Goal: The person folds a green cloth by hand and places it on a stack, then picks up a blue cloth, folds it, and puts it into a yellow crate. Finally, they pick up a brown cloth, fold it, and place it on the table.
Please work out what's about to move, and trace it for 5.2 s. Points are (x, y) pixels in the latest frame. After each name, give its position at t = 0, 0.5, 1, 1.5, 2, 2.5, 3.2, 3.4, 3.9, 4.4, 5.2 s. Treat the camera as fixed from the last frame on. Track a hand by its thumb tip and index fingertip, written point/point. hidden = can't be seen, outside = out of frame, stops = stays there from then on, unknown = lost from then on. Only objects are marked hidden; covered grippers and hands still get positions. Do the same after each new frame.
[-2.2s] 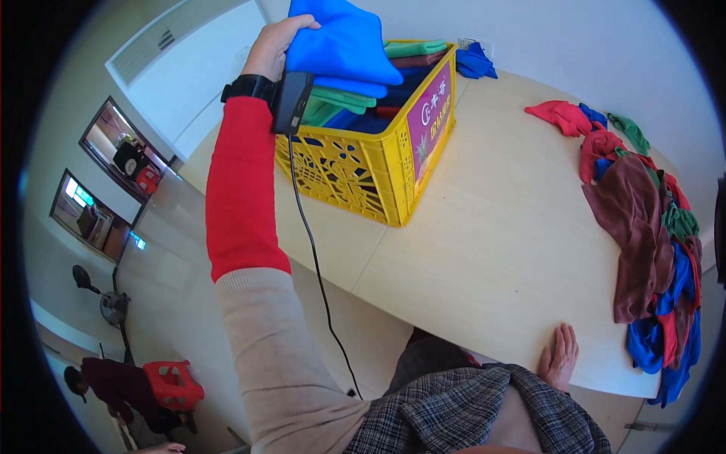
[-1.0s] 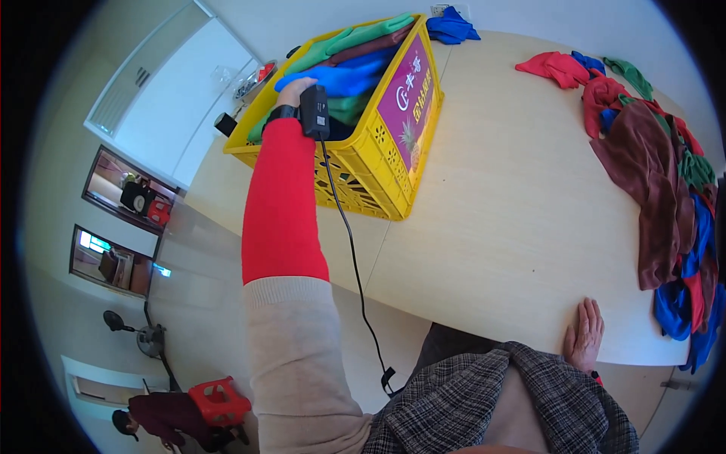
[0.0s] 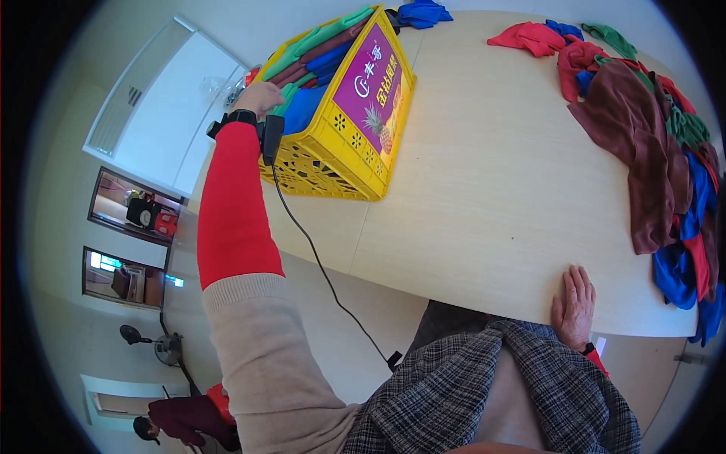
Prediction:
brown cloth: (655, 205) (655, 205) (654, 204) (613, 213) (542, 264) (532, 251) (534, 216) (532, 231) (529, 225) (594, 186) (512, 250)
left hand: (285, 106)/(280, 102) (277, 102)/(278, 96) (453, 256)/(458, 250) (461, 258)/(465, 246) (462, 239)/(471, 211) (478, 221)/(475, 215) (368, 167)/(371, 169) (364, 188)/(363, 191) (367, 162)/(371, 165) (323, 112)/(336, 111) (349, 243)/(346, 242)
right hand: (561, 299)/(570, 273) (553, 298)/(563, 275) (671, 203)/(673, 202) (569, 220)/(570, 218) (572, 251)/(575, 241) (595, 242)/(597, 241) (661, 239)/(663, 235) (659, 267)/(660, 263) (667, 263)/(668, 257) unknown

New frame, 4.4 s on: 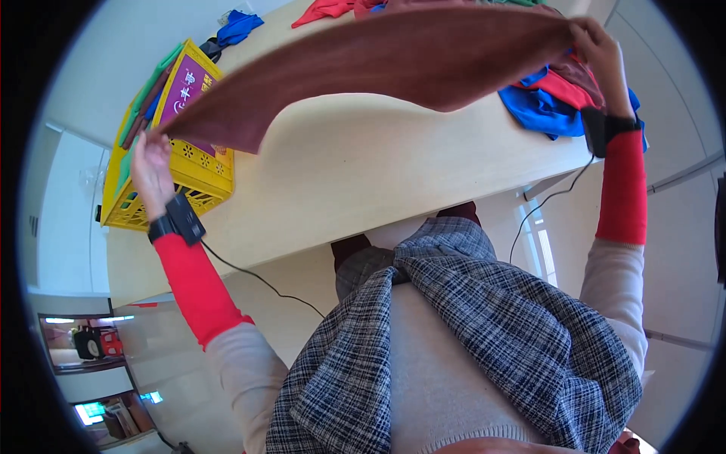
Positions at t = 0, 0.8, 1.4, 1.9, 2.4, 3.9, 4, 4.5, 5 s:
brown cloth: (369, 57) (345, 159) (335, 156) (340, 157) (358, 161) (319, 156) (321, 152) (332, 126) (296, 105)
left hand: (145, 134)/(154, 130) (218, 244)/(216, 245) (220, 208)/(219, 208) (243, 186)/(242, 182) (321, 145)/(320, 137) (373, 206)/(357, 205) (370, 215)/(353, 214) (316, 224)/(307, 221) (191, 211)/(181, 194)
right hand: (573, 29)/(568, 25) (514, 149)/(509, 146) (471, 132)/(464, 126) (443, 122)/(437, 118) (333, 140)/(325, 132) (329, 107)/(321, 108) (336, 92)/(328, 94) (371, 29)/(358, 27) outside

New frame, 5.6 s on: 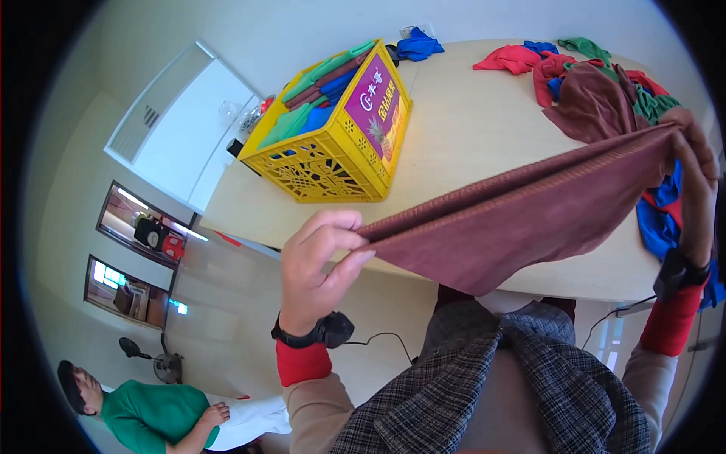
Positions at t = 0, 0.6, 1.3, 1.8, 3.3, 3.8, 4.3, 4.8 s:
brown cloth: (528, 216) (517, 207) (501, 200) (489, 207) (483, 209) (481, 211) (480, 208) (475, 190)
left hand: (371, 257)/(359, 247) (407, 153)/(403, 146) (437, 247)/(446, 233) (501, 290)/(496, 260) (461, 255)/(456, 253) (408, 250)/(406, 246) (400, 248)/(401, 244) (353, 151)/(354, 145)
right hand: (667, 152)/(660, 126) (623, 124)/(616, 122) (530, 274)/(528, 270) (509, 278)/(506, 275) (549, 247)/(547, 242) (563, 232)/(558, 227) (556, 231)/(553, 224) (590, 136)/(584, 132)

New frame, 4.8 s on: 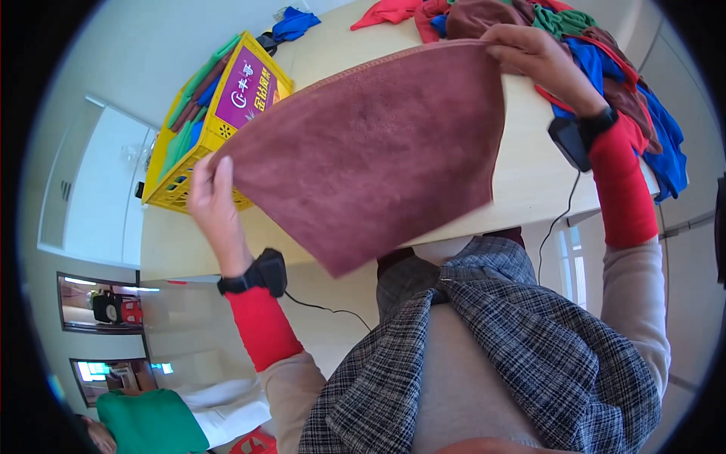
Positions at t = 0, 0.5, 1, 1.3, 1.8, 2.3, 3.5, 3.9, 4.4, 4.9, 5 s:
brown cloth: (369, 153) (364, 69) (400, 157) (401, 169) stops
left hand: (227, 160)/(227, 153) (247, 118)/(247, 115) (340, 236)/(340, 231) (341, 252)/(341, 245) (396, 211)/(386, 186) (358, 222)/(339, 201) (371, 143)/(360, 124) (371, 136)/(359, 122) (339, 146)/(322, 137) (377, 170)/(360, 150) (386, 180)/(370, 160)
right hand: (490, 55)/(482, 53) (477, 31)/(472, 27) (498, 176)/(490, 170) (501, 194)/(494, 187) (435, 198)/(428, 173) unknown

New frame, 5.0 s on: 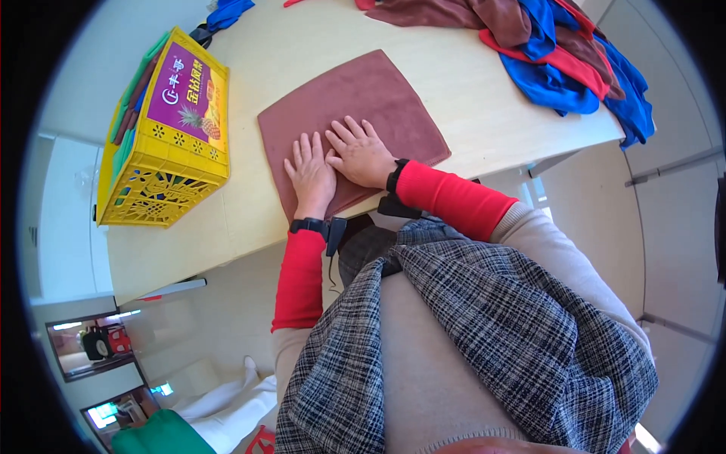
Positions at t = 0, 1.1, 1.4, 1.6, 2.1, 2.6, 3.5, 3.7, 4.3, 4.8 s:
brown cloth: (349, 131) (349, 131) (349, 131) (349, 131) (349, 131) (349, 131) (344, 152) (348, 156) (345, 137) (349, 137)
left hand: (329, 151)/(310, 133) (351, 175)/(335, 152) (323, 193)/(306, 171) (309, 197)/(292, 178) (342, 142)/(322, 125) (323, 155)/(304, 140) (304, 231)/(306, 220) (296, 237)/(300, 227) (270, 140)/(269, 140) (271, 142)/(265, 139)
right hand: (333, 158)/(332, 125) (355, 170)/(357, 135) (400, 155)/(404, 124) (429, 142)/(432, 110) (371, 122)/(369, 96) (408, 102)/(401, 78) (436, 183)/(413, 153) (445, 179)/(426, 162) (392, 80)/(397, 81) (401, 83)/(404, 80)

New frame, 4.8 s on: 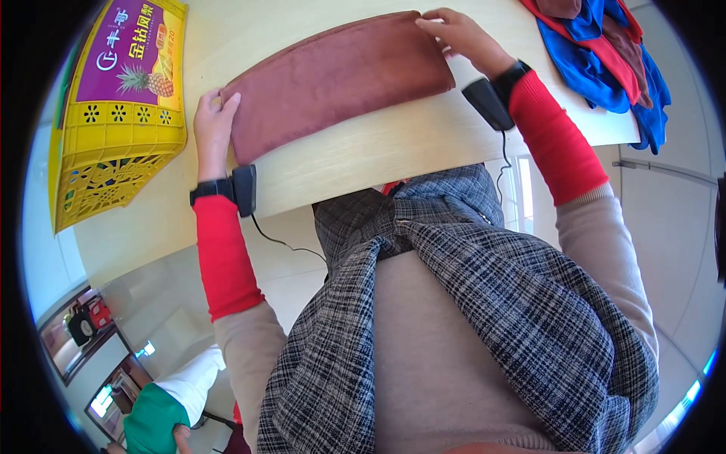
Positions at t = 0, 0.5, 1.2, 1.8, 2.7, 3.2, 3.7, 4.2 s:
left hand: (235, 91)/(228, 87) (247, 139)/(224, 130) (307, 126)/(294, 101) (278, 123)/(252, 102) (281, 121)/(254, 108) unknown
right hand: (421, 25)/(421, 20) (444, 67)/(443, 47) (285, 153)/(286, 104) (379, 72)/(390, 36) (392, 65)/(395, 34) (389, 64)/(393, 33) (392, 82)/(393, 47) (284, 143)/(288, 105)

